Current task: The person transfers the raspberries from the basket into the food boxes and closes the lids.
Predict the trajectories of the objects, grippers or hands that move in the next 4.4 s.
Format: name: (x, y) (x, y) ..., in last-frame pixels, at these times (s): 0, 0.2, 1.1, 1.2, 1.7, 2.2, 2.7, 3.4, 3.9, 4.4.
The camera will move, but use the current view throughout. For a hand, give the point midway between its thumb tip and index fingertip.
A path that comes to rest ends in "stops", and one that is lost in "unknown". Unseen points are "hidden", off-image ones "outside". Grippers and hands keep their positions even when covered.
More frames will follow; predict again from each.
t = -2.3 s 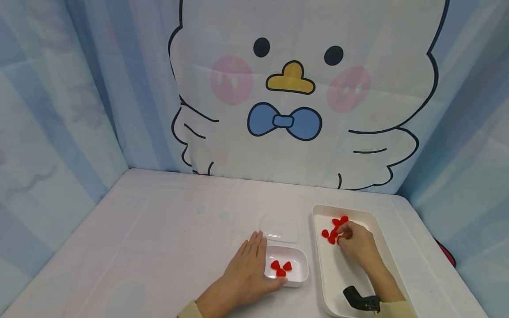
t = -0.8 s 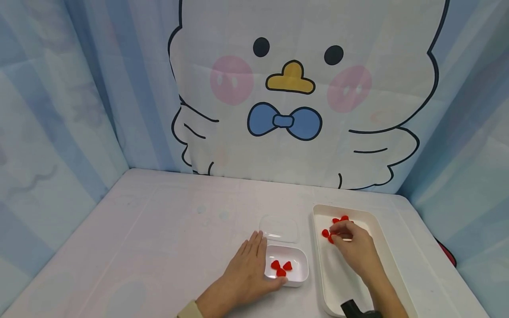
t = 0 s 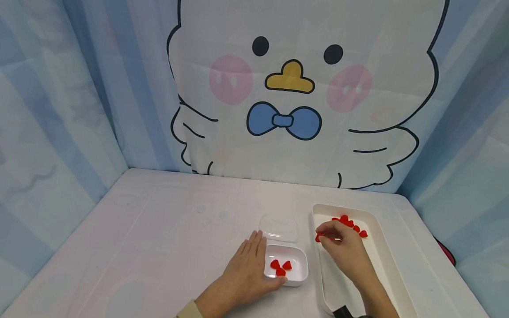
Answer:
red raspberry: (318, 238) (313, 239) (294, 247) (291, 249) (285, 254) (280, 257) (282, 262) (284, 269) stops
right hand: (319, 231) (315, 233) (295, 242) (293, 243) (286, 249) (281, 252) (280, 252) (301, 239) (316, 232) (327, 230)

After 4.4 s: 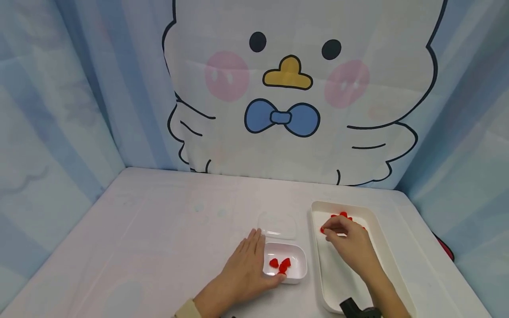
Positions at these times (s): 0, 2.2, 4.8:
red raspberry: hidden (328, 239) (314, 237)
right hand: (326, 227) (329, 234) (316, 230)

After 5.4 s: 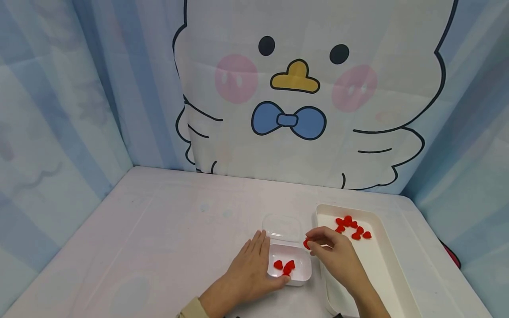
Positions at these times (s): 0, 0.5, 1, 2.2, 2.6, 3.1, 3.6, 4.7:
red raspberry: (306, 244) (296, 250) (289, 253) (286, 257) stops
right hand: (309, 237) (297, 245) (289, 250) (299, 240) (306, 237) (315, 233) (330, 227) (353, 225)

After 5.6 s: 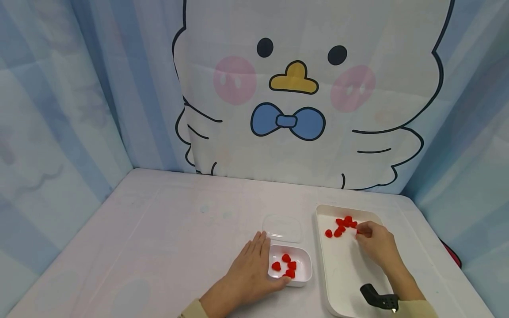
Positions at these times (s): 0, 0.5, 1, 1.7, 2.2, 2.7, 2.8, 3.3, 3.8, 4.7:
red raspberry: (354, 236) (353, 236) (353, 237) (352, 239) (352, 239) (352, 238) (351, 237) (346, 236) (342, 236) (331, 239)
right hand: (358, 231) (357, 232) (354, 235) (355, 236) (353, 236) (353, 235) (352, 234) (348, 233) (343, 232) (333, 233)

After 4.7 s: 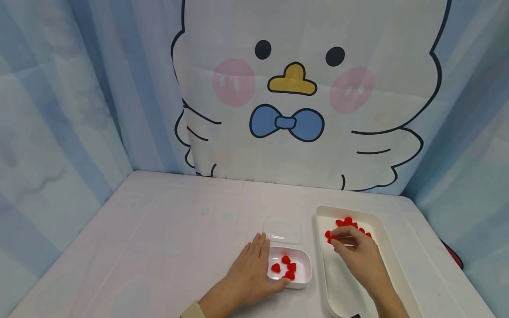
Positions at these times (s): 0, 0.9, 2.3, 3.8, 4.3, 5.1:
red raspberry: (330, 240) (300, 251) (282, 270) stops
right hand: (332, 234) (302, 247) (291, 253) (333, 228) (346, 221) (357, 225)

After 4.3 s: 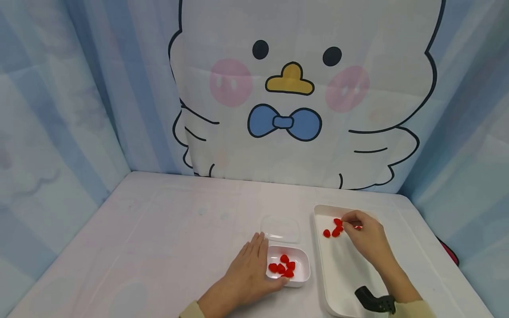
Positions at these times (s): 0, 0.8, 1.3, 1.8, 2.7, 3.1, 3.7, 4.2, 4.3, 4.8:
red raspberry: (365, 234) (365, 234) (365, 234) (365, 234) (362, 233) (361, 232) (353, 231) (344, 229) (343, 230) (332, 232)
right hand: (344, 220) (355, 223) (358, 226) (359, 229) (359, 231) (360, 232) (353, 228) (345, 226) (343, 227) (333, 229)

